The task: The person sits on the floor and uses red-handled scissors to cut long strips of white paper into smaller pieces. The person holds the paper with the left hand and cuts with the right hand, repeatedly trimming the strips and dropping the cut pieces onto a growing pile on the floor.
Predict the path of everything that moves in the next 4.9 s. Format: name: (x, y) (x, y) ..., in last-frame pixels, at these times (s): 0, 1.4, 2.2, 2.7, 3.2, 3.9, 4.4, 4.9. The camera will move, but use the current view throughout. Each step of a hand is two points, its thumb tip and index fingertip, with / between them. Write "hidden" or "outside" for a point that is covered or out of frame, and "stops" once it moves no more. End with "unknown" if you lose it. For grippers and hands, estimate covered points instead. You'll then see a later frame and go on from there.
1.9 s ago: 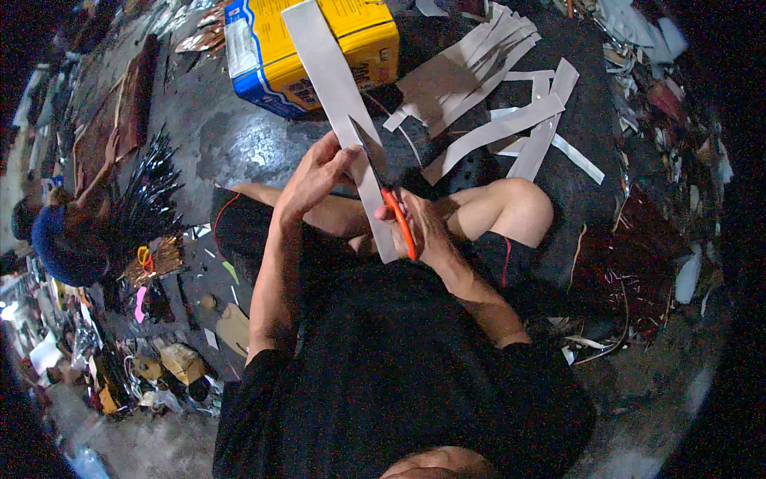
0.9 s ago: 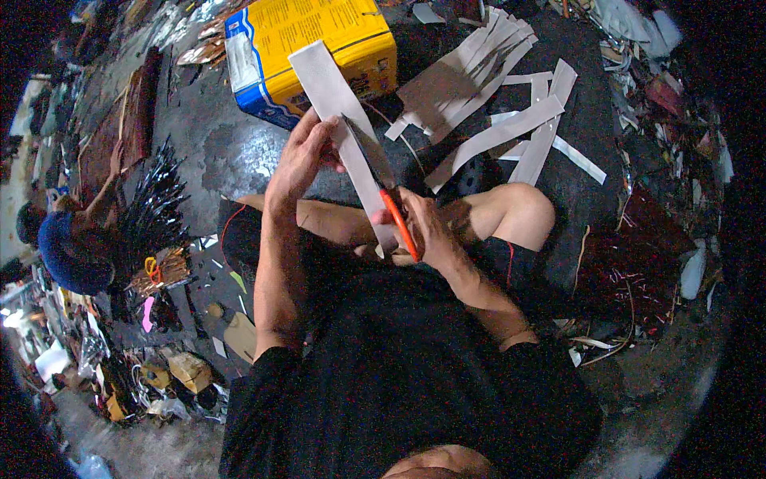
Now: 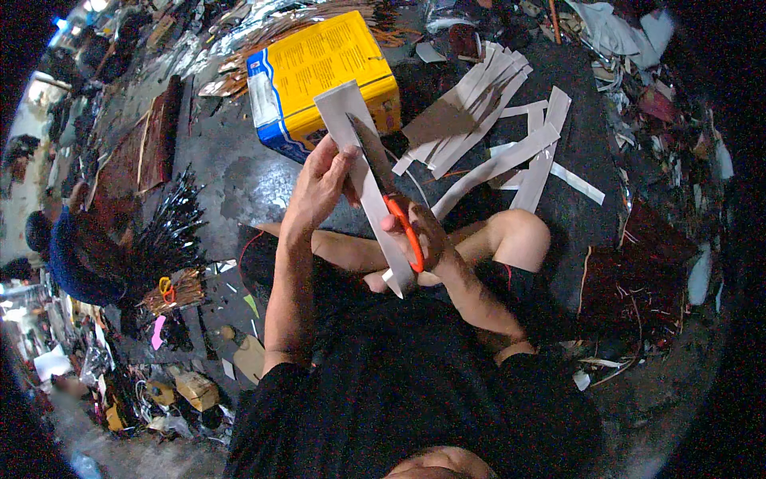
red-handled scissors: (388, 199) (452, 180) (576, 183) (570, 181) (545, 178) (497, 199) (457, 198) (416, 233)
white paper strip: (369, 174) (415, 154) (446, 84) stops
white paper strip: (493, 165) (493, 165) (507, 158) (501, 152) outside (285, 85) (334, 94) (342, 98)
left hand: (353, 151)/(360, 141) (426, 138)/(410, 106) (451, 195)/(437, 188) (450, 182)/(442, 176) unknown
right hand: (378, 231)/(379, 208) (428, 195)/(446, 162) (586, 166)/(580, 169) (559, 179)/(554, 174) (533, 174)/(530, 170) (487, 190)/(484, 180) (440, 205)/(439, 197) (421, 256)/(407, 244)

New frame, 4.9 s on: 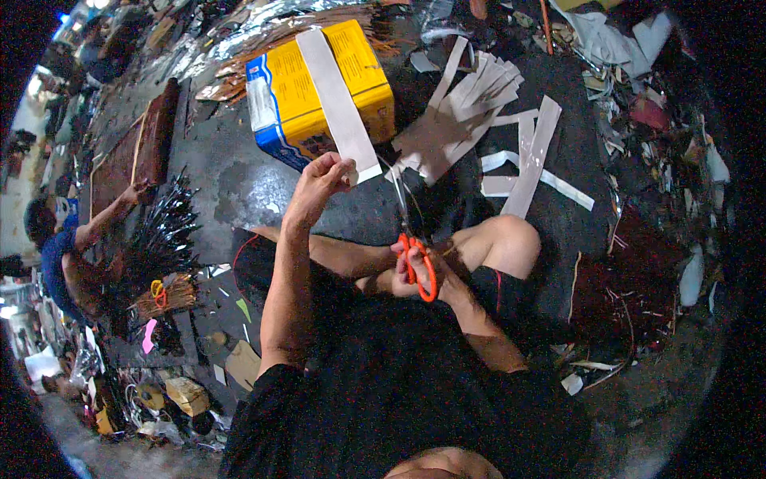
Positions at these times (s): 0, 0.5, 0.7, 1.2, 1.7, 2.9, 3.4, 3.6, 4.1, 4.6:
red-handled scissors: (408, 237) (431, 217) (431, 222) (412, 234) (425, 241) (399, 251) (397, 253) (398, 255) (398, 257) (394, 250)
white paper strip: (337, 105) (300, 82) (327, 82) (332, 88) (342, 108) (351, 141) (352, 153) (354, 162) (357, 166) (355, 170)
left hand: (347, 163)/(352, 170) (327, 99)/(335, 91) (325, 145)/(335, 134) (335, 168)/(345, 165) (361, 173)/(366, 176) (372, 200)/(377, 197) (367, 204)/(372, 199) (365, 203)/(370, 199) (363, 194)/(367, 187) (361, 193)/(365, 182)
right hand: (413, 259)/(399, 248) (432, 220)/(412, 222) (439, 223)/(411, 229) (413, 244)/(399, 243) (426, 255)/(413, 247) (399, 271)/(396, 261) (396, 274)/(395, 262) (392, 277)/(393, 266) (403, 271)/(405, 272) (395, 265)/(395, 261)

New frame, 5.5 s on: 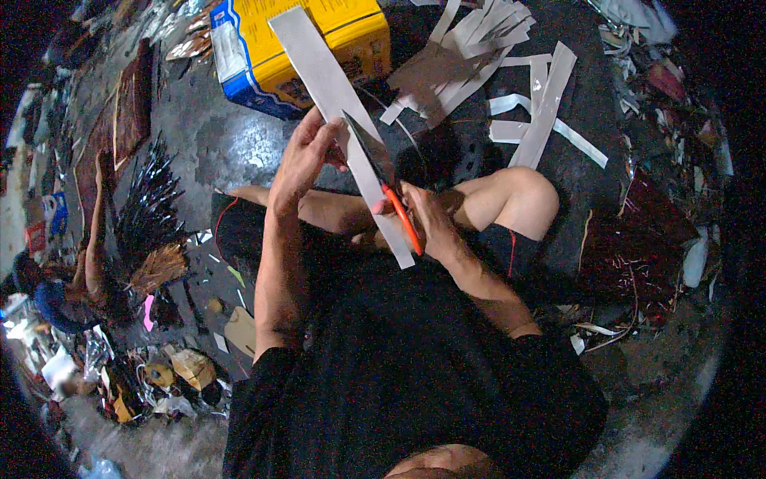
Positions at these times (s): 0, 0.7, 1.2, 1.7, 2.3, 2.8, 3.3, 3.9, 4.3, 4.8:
red-handled scissors: (385, 189) (382, 164) (384, 158) (385, 170) (378, 155) (488, 159) (572, 180) (540, 141) (563, 118) (537, 157)
white paper strip: (345, 120) (356, 127) (355, 128) (357, 137) (360, 152) (389, 127) (475, 39) (451, 53) stops
white paper strip: (546, 105) (546, 105) (546, 105) (546, 105) (546, 105) (546, 105) (546, 105) (546, 105) (539, 90) (551, 80)
left hand: (337, 121)/(344, 112) (348, 114)/(350, 94) (343, 94)/(351, 83) (325, 75)/(335, 72) (336, 88)/(339, 68) (413, 46)/(396, 19) (505, 3)/outside (453, 130)/(455, 127) (552, 125)/(536, 141) (568, 97)/(571, 104)
right hand: (391, 211)/(389, 202) (384, 178)/(383, 179) (384, 174)/(377, 165) (383, 214)/(383, 183) (368, 187)/(374, 164) (480, 178)/(462, 161) (570, 166)/(573, 168) (539, 150)/(544, 151) (558, 128)/(562, 120) (543, 142)/(534, 141)

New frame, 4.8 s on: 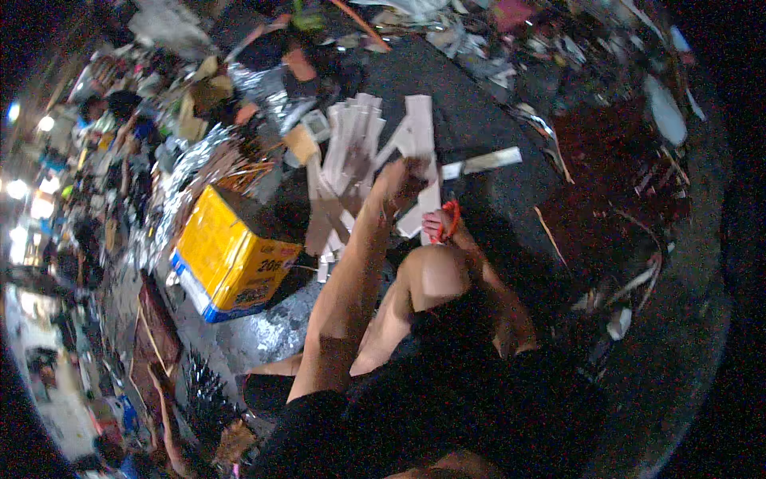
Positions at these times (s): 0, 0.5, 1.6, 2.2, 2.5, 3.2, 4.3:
red-handled scissors: (445, 220) (459, 198) (339, 341) (338, 344) (337, 343) (344, 343) (338, 339)
white paper strip: (418, 144) (196, 162) (252, 270) (261, 277) (268, 283) (280, 292) (296, 308)
left hand: (416, 161)/(427, 161) (190, 187)/(190, 166) (280, 317)/(289, 311) (289, 327)/(297, 318) (288, 323)/(294, 314) (287, 326)/(291, 316) (275, 321)/(281, 315)
right hand: (438, 207)/(436, 208) (444, 206)/(447, 210) (355, 363)/(342, 343) (344, 368)/(340, 354) (343, 360)/(340, 353) (351, 364)/(348, 351) (347, 352)/(349, 343)

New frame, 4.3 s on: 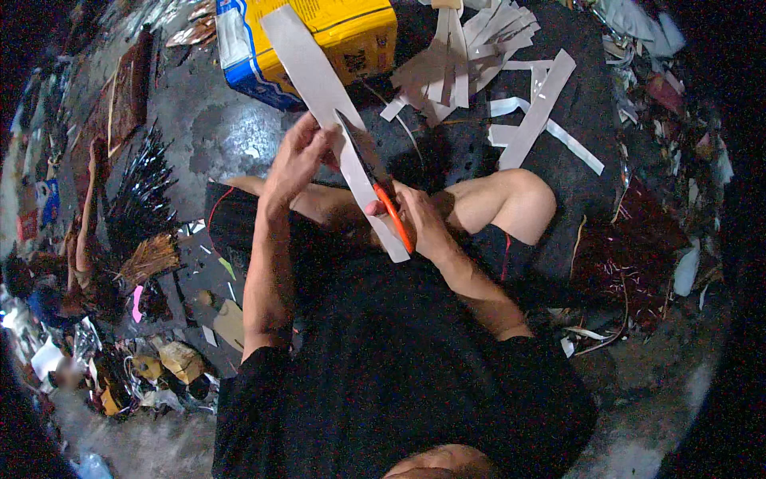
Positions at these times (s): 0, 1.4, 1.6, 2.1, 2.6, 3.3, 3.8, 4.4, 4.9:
red-handled scissors: (378, 189) (376, 166) (375, 165) (377, 172) (379, 156) (519, 141) (604, 37) (547, 123) (545, 119)
white paper strip: (339, 126) (344, 116) (347, 133) (349, 154) (356, 159) (417, 52) (491, 54) (461, 59) (461, 59)
tan cardboard piece: (446, 4) (446, 4) (446, 4) (446, 4) (446, 4) (446, 4) (446, 4) (446, 4) outside
left hand: (331, 124)/(337, 121) (329, 99)/(337, 86) (333, 103)/(340, 90) (329, 95)/(338, 86) (344, 93)/(353, 85) (476, 52)/outside (467, 126)/(462, 114) (436, 7)/(426, 2) outside
right hand: (383, 211)/(385, 200) (372, 200)/(377, 174) (372, 200)/(373, 174) (379, 196)/(376, 168) (370, 228)/(373, 179) (506, 133)/(504, 116) (581, 13)/(580, 24) (544, 125)/(554, 125) (543, 120)/(548, 127)

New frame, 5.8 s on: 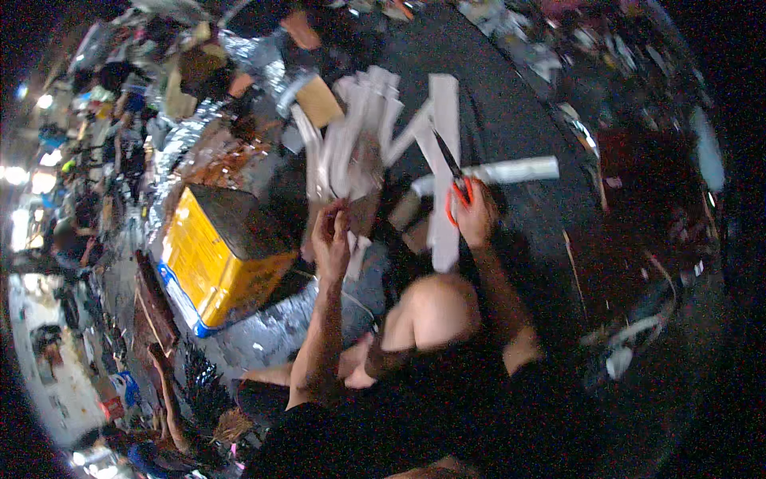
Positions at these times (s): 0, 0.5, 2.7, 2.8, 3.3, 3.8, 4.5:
red-handled scissors: (460, 186) (442, 222) outside (614, 35) (190, 387) (257, 326) (341, 349)
white paper strip: (445, 168) (439, 159) outside (522, 21) (232, 280) (221, 275) (216, 275)
white paper strip: hidden hidden (371, 220) (331, 261) (203, 447) stops
left hand: (334, 215)/(335, 207) (325, 338)/(329, 330) (377, 256)/(363, 236) (371, 250)/(343, 220) (306, 347)/(300, 328) (234, 322)/(240, 306) (249, 327)/(255, 315)
right hand: (451, 190)/(462, 179) (434, 225)/(459, 208) (582, 2)/outside (567, 24)/outside (152, 373)/(150, 348) (252, 322)/(255, 322) (335, 363)/(334, 354)

